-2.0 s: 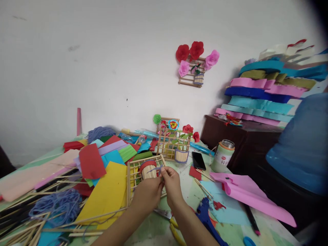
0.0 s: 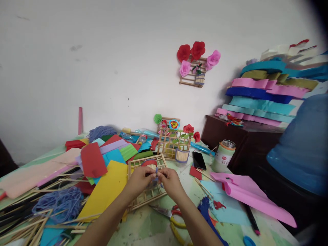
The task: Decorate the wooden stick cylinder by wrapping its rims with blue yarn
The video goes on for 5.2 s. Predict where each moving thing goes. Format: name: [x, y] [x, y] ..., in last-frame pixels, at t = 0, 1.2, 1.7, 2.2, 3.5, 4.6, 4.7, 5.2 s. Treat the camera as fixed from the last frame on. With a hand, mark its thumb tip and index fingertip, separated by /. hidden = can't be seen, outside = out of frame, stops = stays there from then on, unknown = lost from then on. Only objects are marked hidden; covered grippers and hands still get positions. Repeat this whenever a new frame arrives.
left hand: [156, 174]/[157, 181] [157, 168]/[155, 171] [157, 171]/[157, 175] [159, 174]/[159, 178] [155, 180]/[157, 180] [158, 172]/[157, 172] [157, 169]/[156, 169] [159, 173]/[159, 176]
right hand: [158, 173]/[158, 182] [158, 173]/[159, 171] [161, 173]/[161, 179] [159, 173]/[157, 178] [161, 169]/[159, 173] [159, 171]/[159, 176] [161, 169]/[161, 174] [159, 172]/[159, 178]

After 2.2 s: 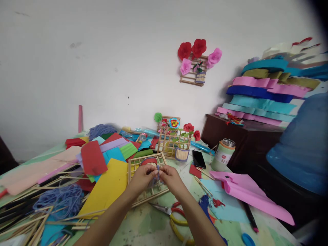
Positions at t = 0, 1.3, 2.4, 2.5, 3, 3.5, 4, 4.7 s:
left hand: [159, 172]/[159, 176] [155, 178]/[157, 178] [158, 170]/[157, 170] [157, 167]/[156, 167] [159, 171]/[159, 174] [158, 172]/[159, 178] [155, 168]/[155, 173] [159, 169]/[157, 171]

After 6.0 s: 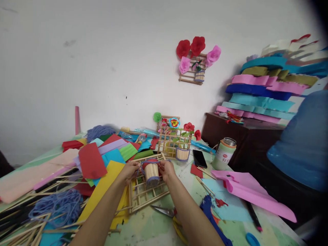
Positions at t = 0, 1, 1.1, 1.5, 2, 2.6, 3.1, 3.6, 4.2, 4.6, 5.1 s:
wooden stick cylinder with red band: [152, 171] [154, 171] [153, 171] [154, 170] [153, 173] [152, 172] [154, 172] [152, 171] [158, 172] [156, 172] [152, 191]
blue yarn strands: [150, 162] [153, 159] [152, 160] [153, 159] [152, 161] [151, 159] [154, 159] [152, 157] [158, 160] [156, 168] [151, 183]
left hand: [145, 165]/[140, 168] [144, 161]/[143, 162] [145, 161]/[143, 162] [145, 160]/[143, 162] [145, 161]/[144, 162] [145, 160]/[144, 161] [147, 158]/[146, 160] [144, 157]/[143, 158] [148, 158]/[147, 159] [146, 160]/[145, 162] [141, 177]/[141, 177]
right hand: [161, 156]/[159, 158] [163, 156]/[164, 158] [164, 156]/[163, 158] [165, 155]/[164, 157] [164, 157]/[162, 160] [163, 158]/[164, 160] [164, 158]/[164, 159] [164, 156]/[165, 155] [167, 155]/[170, 153] [168, 159]/[169, 157] [163, 170]/[164, 165]

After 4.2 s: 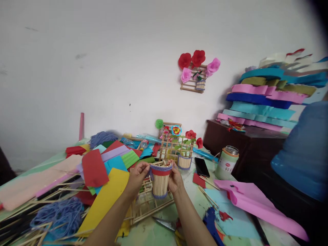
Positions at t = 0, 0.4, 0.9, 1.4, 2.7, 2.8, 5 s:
wooden stick cylinder with red band: [160, 181] [158, 182] [155, 205] [157, 209] [154, 210] [154, 211] [157, 211]
blue yarn strands: [160, 169] [158, 177] [153, 193] [153, 196] [154, 185] stops
left hand: [150, 166]/[150, 167] [148, 168]/[148, 170] [143, 186]/[143, 186] [145, 189]/[144, 189] [145, 185]/[143, 185] [145, 185]/[143, 185] [149, 187]/[147, 185]
right hand: [169, 164]/[172, 162] [170, 168]/[172, 165] [165, 179]/[166, 174] [168, 185]/[168, 180] [166, 177]/[167, 176] stops

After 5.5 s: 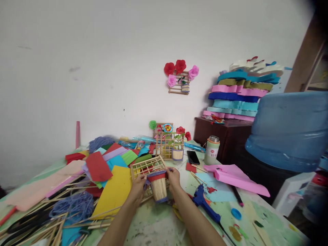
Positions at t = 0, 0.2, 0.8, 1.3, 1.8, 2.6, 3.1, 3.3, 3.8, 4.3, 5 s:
blue yarn strands: [155, 174] [157, 173] [157, 170] [154, 171] [157, 173] [156, 174] [156, 174] [154, 173] [151, 169] [154, 170] [155, 173]
left hand: [150, 176]/[148, 177] [151, 175]/[148, 179] [148, 174]/[145, 177] [154, 168]/[153, 168] [157, 171]/[156, 172] [156, 169]/[155, 173] [155, 171]/[154, 174] [153, 169]/[152, 172] [151, 165]/[149, 168] [155, 169]/[153, 172] [155, 173]/[156, 173]
right hand: [166, 167]/[166, 169] [166, 167]/[167, 170] [171, 161]/[171, 162] [153, 169]/[152, 175] [160, 174]/[156, 176] [158, 171]/[158, 174] [162, 169]/[159, 171] [161, 169]/[158, 171] [150, 179]/[148, 182] [152, 172]/[153, 177] [157, 175]/[158, 180]

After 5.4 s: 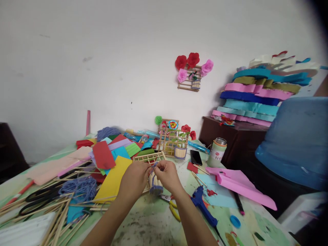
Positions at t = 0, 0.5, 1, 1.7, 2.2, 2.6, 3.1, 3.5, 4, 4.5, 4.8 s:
left hand: [151, 168]/[152, 170] [154, 173]/[155, 175] [155, 164]/[155, 163] [156, 165]/[158, 165] [153, 168]/[153, 171] [150, 164]/[150, 166] [152, 162]/[150, 162] [154, 165]/[154, 167] [153, 166]/[155, 168] [152, 166]/[154, 167] [154, 170]/[154, 173]
right hand: [157, 169]/[156, 174] [157, 163]/[156, 168] [155, 164]/[156, 170] [154, 166]/[157, 173] [154, 168]/[154, 175] [156, 166]/[155, 171] [148, 172]/[150, 174] [152, 166]/[151, 168] [154, 168]/[153, 175] [156, 168]/[155, 173] [157, 164]/[156, 169]

